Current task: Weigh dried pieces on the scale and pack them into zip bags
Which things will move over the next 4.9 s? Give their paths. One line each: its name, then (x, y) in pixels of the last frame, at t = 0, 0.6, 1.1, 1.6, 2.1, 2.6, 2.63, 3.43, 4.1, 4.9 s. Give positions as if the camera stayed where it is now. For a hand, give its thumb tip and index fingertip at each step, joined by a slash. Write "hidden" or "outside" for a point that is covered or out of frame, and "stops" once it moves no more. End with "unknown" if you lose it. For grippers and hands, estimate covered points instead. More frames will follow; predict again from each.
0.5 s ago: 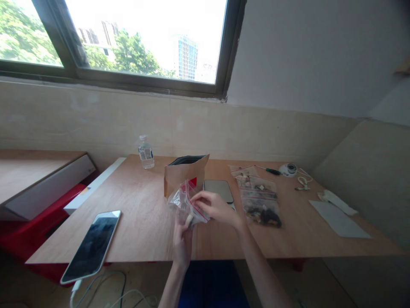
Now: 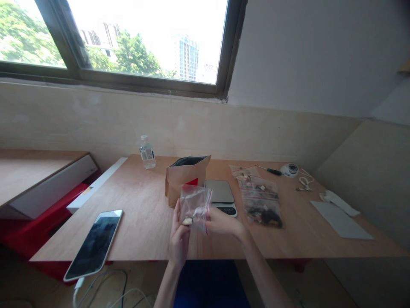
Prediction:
clear zip bag with red seal: (195, 208) (194, 209) (188, 209) (181, 211) (197, 207) (197, 221) (197, 222) (182, 227) (174, 232) (174, 232)
clear zip bag with red seal: (263, 208) (263, 208) (263, 208) (263, 208) (263, 208) (263, 208) (263, 208) (263, 211) (202, 216) (198, 222)
pale dried slice: (188, 221) (186, 220) (197, 207) hidden hidden hidden hidden hidden hidden hidden
left hand: (189, 224)/(178, 201) (187, 219)/(177, 200) (183, 221)/(183, 205) (177, 223)/(175, 206) (189, 228)/(194, 207) (190, 214)/(192, 221) (190, 214)/(191, 222) (183, 228)/(188, 223) (209, 223)/(215, 226) (204, 220)/(206, 227)
right hand: (192, 221)/(189, 224) (188, 223)/(181, 217) (199, 207)/(193, 209) (191, 163)/(189, 155) (208, 185)/(204, 191) (206, 197)/(200, 201) (207, 198)/(202, 201) (265, 203)/(263, 205) (212, 217)/(205, 223) (208, 224)/(199, 220)

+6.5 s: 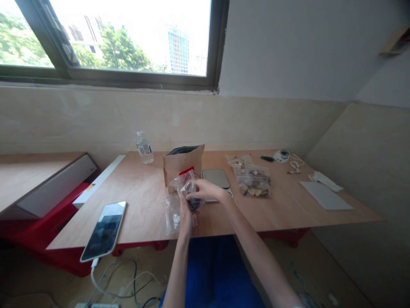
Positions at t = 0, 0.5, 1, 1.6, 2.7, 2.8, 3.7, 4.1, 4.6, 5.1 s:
bunch of dark dried pieces: (193, 203) (196, 203) (195, 201) (195, 176) hidden hidden hidden hidden hidden hidden
dark dried slices: hidden hidden hidden hidden hidden hidden (194, 189) (194, 189) (197, 185) (187, 142)
right hand: (187, 199)/(185, 191) (187, 197)/(183, 194) (190, 194)/(184, 194) (194, 168)/(192, 165) (195, 154)/(185, 153) (200, 161)/(190, 162) (196, 202)/(189, 184) (190, 195)/(185, 183) (194, 188)/(189, 185) (182, 141)/(178, 138)

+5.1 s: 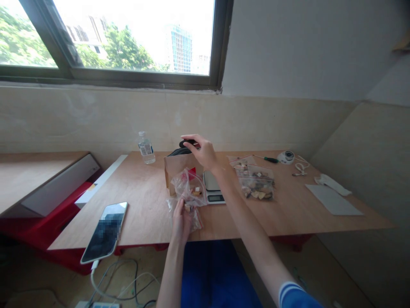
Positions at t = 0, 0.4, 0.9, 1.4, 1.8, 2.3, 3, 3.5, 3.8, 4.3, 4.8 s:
dark dried slices: (188, 143) (183, 149) hidden hidden hidden hidden hidden hidden hidden hidden hidden
small tan and brown dried pieces: (197, 191) (197, 191) (196, 191) (195, 191) (195, 190) (197, 194) (197, 192) (206, 178) (192, 138) (174, 152) (175, 146)
left hand: (185, 199)/(187, 191) (184, 199)/(186, 191) (191, 207)/(185, 189) (190, 203)/(191, 196) (188, 201)/(191, 199) (189, 206)/(194, 200) (190, 199)/(193, 196) (183, 198)/(187, 196) stops
right hand: (184, 143)/(180, 139) (187, 156)/(180, 154) (198, 198)/(194, 193) (193, 196)/(192, 194) (188, 195)/(184, 188) (187, 200)/(187, 192) (189, 197)/(186, 192) (203, 179)/(202, 173) (189, 140)/(188, 135) (178, 154)/(170, 152) (174, 147)/(168, 145)

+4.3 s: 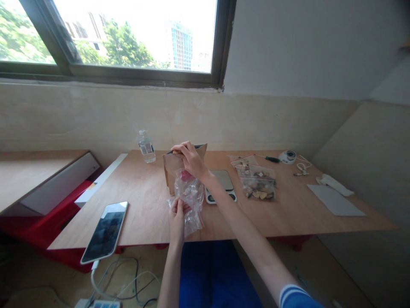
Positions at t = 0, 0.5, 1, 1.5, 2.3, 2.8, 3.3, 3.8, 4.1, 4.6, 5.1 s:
clear zip bag with red seal: (190, 190) (190, 189) (191, 191) (190, 189) (191, 190) (190, 190) (198, 191) (197, 205) (184, 213) (181, 214) (180, 217)
clear zip bag with red seal: (260, 188) (260, 188) (260, 188) (260, 188) (260, 188) (260, 188) (260, 188) (260, 188) (260, 188) (261, 189) (208, 202)
small tan and brown dried pieces: (176, 151) (177, 145) (182, 148) (187, 149) (184, 141) hidden hidden hidden hidden hidden hidden
left hand: (183, 198)/(186, 198) (183, 197)/(186, 198) (183, 199)/(187, 198) (183, 198)/(185, 197) (183, 198)/(186, 198) (183, 199)/(185, 198) (189, 201)/(190, 195) (192, 203)/(193, 201) (179, 205)/(176, 203) (193, 210)/(194, 203) (217, 204)/(223, 216)
right hand: (180, 153)/(171, 151) (175, 146)/(170, 144) (181, 150)/(175, 149) (191, 148)/(182, 150) (175, 145)/(175, 146) (173, 147)/(172, 153) (205, 176)/(202, 181) (205, 186)/(200, 187) (240, 183)/(239, 177) (262, 182)/(262, 184) (222, 204)/(216, 207)

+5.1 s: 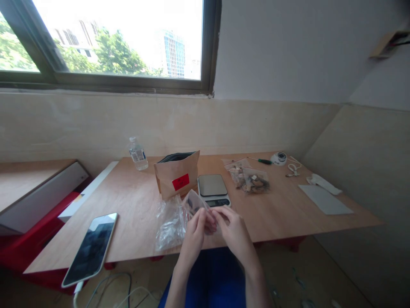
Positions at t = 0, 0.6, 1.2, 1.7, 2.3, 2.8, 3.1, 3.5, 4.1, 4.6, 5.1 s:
clear zip bag with red seal: (199, 210) (202, 215) (215, 206) (184, 200) (185, 202) (186, 203) (182, 202) (181, 203) (182, 204) (181, 202) (186, 198)
bunch of tan and dark dried slices: hidden hidden (210, 206) (197, 203) (185, 200) (184, 202) (186, 190) (190, 170) (180, 154) hidden hidden
tan and dark dried pieces: hidden hidden hidden hidden hidden hidden (183, 216) (182, 217) (183, 218) (182, 216) (190, 203)
left hand: (208, 211)/(216, 224) (201, 211)/(201, 222) (188, 207)/(200, 209) unknown
right hand: (213, 211)/(208, 215) (201, 214)/(202, 219) (230, 196)/(230, 199) (193, 190)/(187, 189) (179, 202)/(180, 192) (183, 201)/(184, 197) (186, 191)/(190, 183) (195, 168)/(195, 164) (177, 157)/(173, 150) (194, 171)/(185, 172) (183, 207)/(177, 201)

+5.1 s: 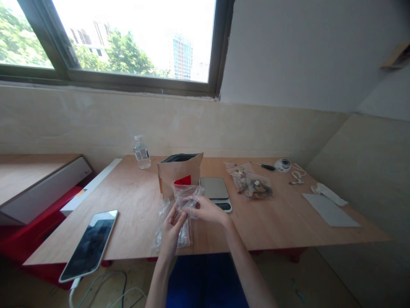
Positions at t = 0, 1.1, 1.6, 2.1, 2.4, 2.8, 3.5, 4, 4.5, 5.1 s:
clear zip bag with red seal: (188, 200) (190, 200) (188, 201) (189, 201) (191, 201) (190, 196) (178, 200) (170, 199) (177, 197) (186, 208)
tan and dark dried pieces: (192, 205) (199, 204) (192, 177) (183, 156) (185, 160) hidden hidden hidden hidden hidden
small dark dried piece: hidden hidden hidden hidden hidden hidden (196, 195) (188, 157) hidden hidden
left hand: (187, 213)/(183, 199) (184, 211)/(182, 205) (184, 211)/(182, 207) (186, 212)/(184, 208) (186, 212)/(185, 209) (185, 210)/(183, 204) (170, 209)/(170, 210) (161, 210)/(161, 211) (171, 209)/(169, 209) (177, 213)/(178, 207)
right hand: (184, 209)/(178, 202) (190, 198)/(189, 191) (190, 182)/(180, 177) (178, 154)/(171, 153) (177, 159)/(173, 160) (210, 181)/(203, 186) (196, 196)/(194, 189) (184, 155)/(178, 153) (188, 187)/(188, 176) (198, 192)/(196, 195)

